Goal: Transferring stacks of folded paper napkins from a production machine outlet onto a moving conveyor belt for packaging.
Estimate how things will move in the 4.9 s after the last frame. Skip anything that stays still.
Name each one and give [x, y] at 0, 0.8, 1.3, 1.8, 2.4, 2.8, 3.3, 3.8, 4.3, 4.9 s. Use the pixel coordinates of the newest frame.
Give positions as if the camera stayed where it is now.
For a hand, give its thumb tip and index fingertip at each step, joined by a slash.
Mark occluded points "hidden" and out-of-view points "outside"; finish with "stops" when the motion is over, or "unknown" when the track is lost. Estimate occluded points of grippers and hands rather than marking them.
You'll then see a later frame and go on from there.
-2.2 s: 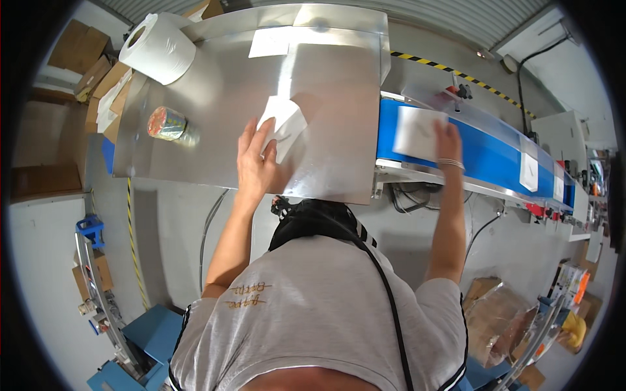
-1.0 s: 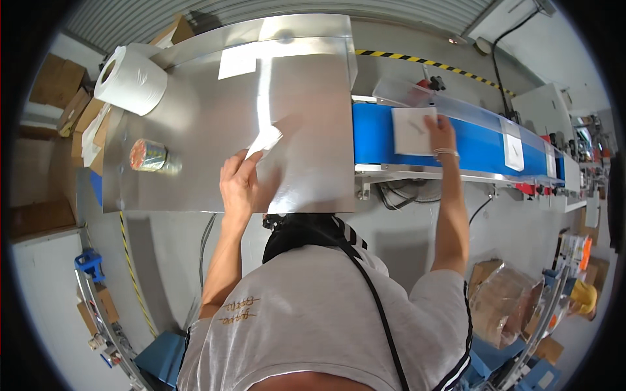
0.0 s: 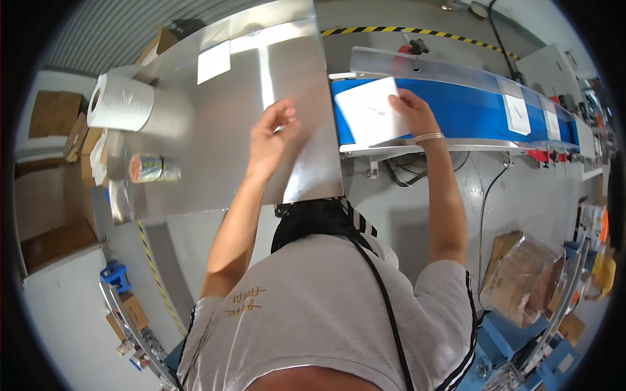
red can: hidden outside outside outside outside outside outside outside [399, 380] [401, 381]
small stack of white napkins: [370, 112] [520, 121] [520, 121] [520, 121] hidden hidden hidden hidden hidden hidden
left hand: [297, 124]/[292, 102] [296, 143]/[299, 140] [318, 131]/[324, 124] [339, 230]/[350, 221] [354, 368]/[362, 370] [378, 386]/[390, 388] outside [371, 390]/outside [390, 383]/[415, 376] [390, 380]/[414, 382]
right hand: [390, 99]/[388, 98] [374, 220]/[372, 220] [316, 257]/[318, 257] [284, 292]/[287, 290] [303, 340]/[302, 337] outside outside outside stops

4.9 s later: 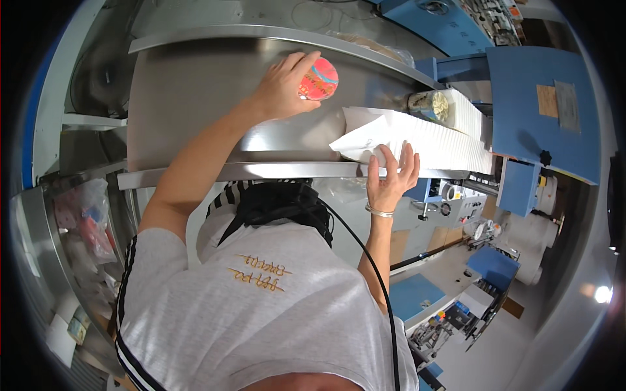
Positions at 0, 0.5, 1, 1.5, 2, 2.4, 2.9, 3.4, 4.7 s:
red can: [316, 80] [314, 79] [335, 55] [304, 62] stops
long row of folded white napkins: [406, 140] [414, 142] [426, 146] [434, 149] [426, 134] [421, 133] [425, 134] [418, 133] [418, 134]
left hand: [314, 102]/[317, 54] [315, 102]/[316, 53] [332, 77]/[346, 40] [340, 160]/[348, 120] [341, 142]/[334, 107] [339, 139]/[329, 103] [343, 138]/[332, 101] [339, 137]/[329, 101] [341, 126]/[327, 99]
right hand: [375, 160]/[382, 148] [374, 161]/[382, 140] [376, 157]/[388, 135] [372, 174]/[380, 164] [397, 193]/[401, 187] [396, 193]/[399, 187] [391, 192]/[393, 185] [387, 193]/[391, 183] [446, 174]/[451, 170]

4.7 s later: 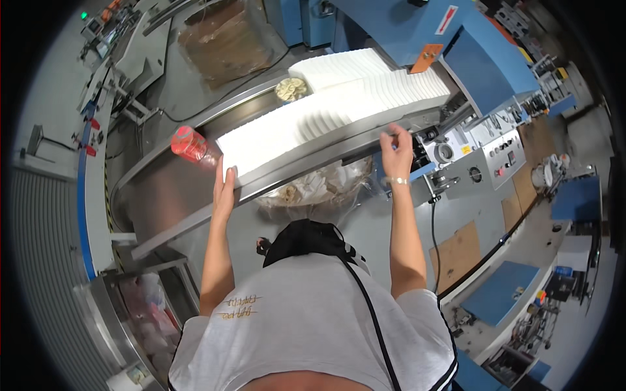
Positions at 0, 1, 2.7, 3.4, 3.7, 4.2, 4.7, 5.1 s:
red can: [194, 147] [194, 147] [194, 147] [194, 147] [194, 147] [194, 147] [173, 137] [336, 104]
long row of folded white napkins: [308, 125] [301, 128] [297, 131] [249, 157] [212, 174] [214, 166] [230, 164] [231, 164]
left hand: [230, 169]/[222, 157] [232, 171]/[221, 159] [232, 153]/[228, 155] [199, 185]/[194, 176] [164, 205]/[163, 198] [177, 196]/[171, 188] [176, 197]/[173, 190] [172, 198]/[167, 191]
right hand: [384, 136]/[391, 127] [384, 123]/[395, 106] [366, 107]/[388, 105] [298, 146]/[322, 129] [255, 162]/[280, 129] [251, 124]/[268, 81] [177, 147]/[186, 112] [322, 109]/[358, 85]

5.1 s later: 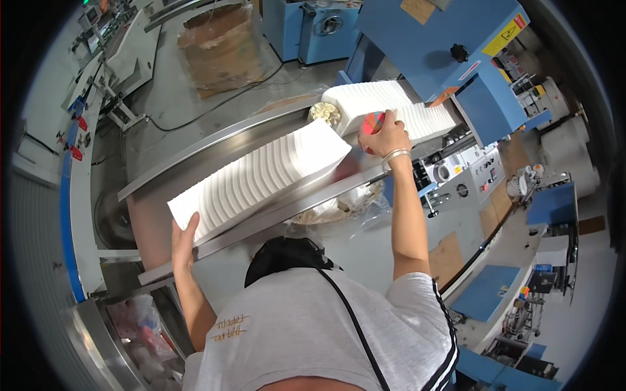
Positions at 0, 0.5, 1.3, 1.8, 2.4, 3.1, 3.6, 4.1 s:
red can: [372, 131] [368, 147] [376, 146] [376, 146] hidden hidden hidden hidden
long row of folded white napkins: [259, 181] [258, 180] [231, 196] [232, 198] [203, 192] [101, 331] [111, 357] [104, 346]
left hand: [195, 215]/[182, 206] [192, 216]/[180, 208] [163, 220]/[163, 219] [171, 218]/[168, 215] [163, 228]/[150, 216] [111, 364]/[111, 358] [125, 384]/[138, 387] [107, 350]/[116, 345]
right hand: [359, 134]/[388, 115] [360, 134]/[374, 125] [311, 149]/[312, 157] [301, 160]/[313, 160] [258, 164]/[268, 154] [88, 292]/[87, 279] [86, 331]/[91, 323] [91, 355]/[90, 347]

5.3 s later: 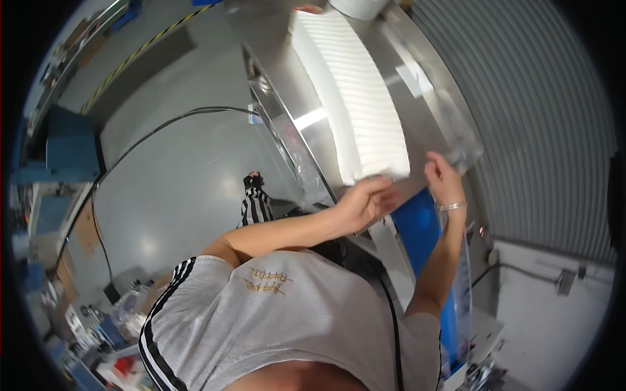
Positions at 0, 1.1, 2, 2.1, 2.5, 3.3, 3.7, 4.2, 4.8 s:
long row of folded white napkins: [354, 96] [370, 104] [371, 98] [368, 99] [364, 92] [365, 89] [362, 88] [366, 84] [360, 81]
small stack of white napkins: hidden [415, 200] [462, 287] [462, 287] [462, 287] [462, 287] [462, 287] hidden hidden
small stack of white napkins: hidden hidden [472, 217] [450, 219] [506, 301] stops
small stack of white napkins: hidden hidden hidden hidden [435, 186] [499, 308] stops
small stack of white napkins: hidden hidden hidden hidden hidden [495, 190] [432, 218] [497, 304] [497, 304]
small stack of white napkins: hidden hidden hidden hidden hidden hidden hidden [467, 177] [487, 326]
left hand: [387, 181]/[391, 179] [371, 186]/[393, 177] [373, 169]/[393, 159] [369, 162]/[388, 154] [365, 163]/[386, 163] [362, 158]/[382, 157] [366, 147]/[383, 143] [368, 147]/[388, 144] [363, 145]/[381, 144]
right hand: [422, 169]/[429, 150] [386, 195]/[399, 182] [391, 193]/[395, 185] [414, 207]/[412, 207] [401, 205]/[421, 194] [391, 188]/[406, 175] [425, 224]/[425, 231] [384, 175]/[395, 164] [386, 179]/[403, 167]

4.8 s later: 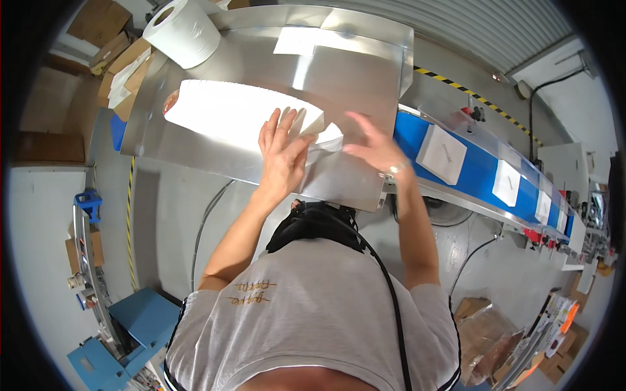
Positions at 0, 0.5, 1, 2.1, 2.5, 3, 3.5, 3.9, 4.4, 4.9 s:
long row of folded white napkins: [245, 114] [244, 115] [238, 111] [233, 110] [231, 108] [231, 110] [226, 109] [227, 108] [220, 109] [216, 109]
small stack of white napkins: [328, 140] [423, 142] [526, 194] [526, 194] [526, 194] [526, 194] hidden hidden hidden hidden
small stack of white napkins: hidden hidden [301, 131] [516, 185] [516, 185] [516, 185] [516, 185] [516, 185] hidden hidden
small stack of white napkins: hidden hidden hidden [398, 134] [469, 161] stops
small stack of white napkins: hidden hidden hidden hidden [258, 114] [418, 144] [492, 183] stops
small stack of white napkins: hidden hidden hidden hidden hidden hidden [305, 126] [422, 143] [476, 167] [476, 167]
small stack of white napkins: hidden hidden hidden hidden hidden hidden hidden hidden [313, 126] [439, 155]
left hand: [302, 148]/[312, 134] [290, 139]/[297, 122] [296, 143]/[298, 121] [280, 134]/[286, 118] [284, 136]/[293, 120] [273, 132]/[282, 115] [267, 127]/[266, 105] [265, 130]/[274, 114] [260, 125]/[261, 105] [262, 130]/[273, 116]
right hand: [352, 145]/[356, 119] [436, 138]/[445, 141] [333, 142]/[333, 121] [417, 133]/[425, 133] [321, 134]/[322, 109] [430, 138]/[444, 138] [330, 122]/[333, 117] [424, 133]/[440, 129] [337, 118]/[338, 115] [351, 131]/[358, 107]

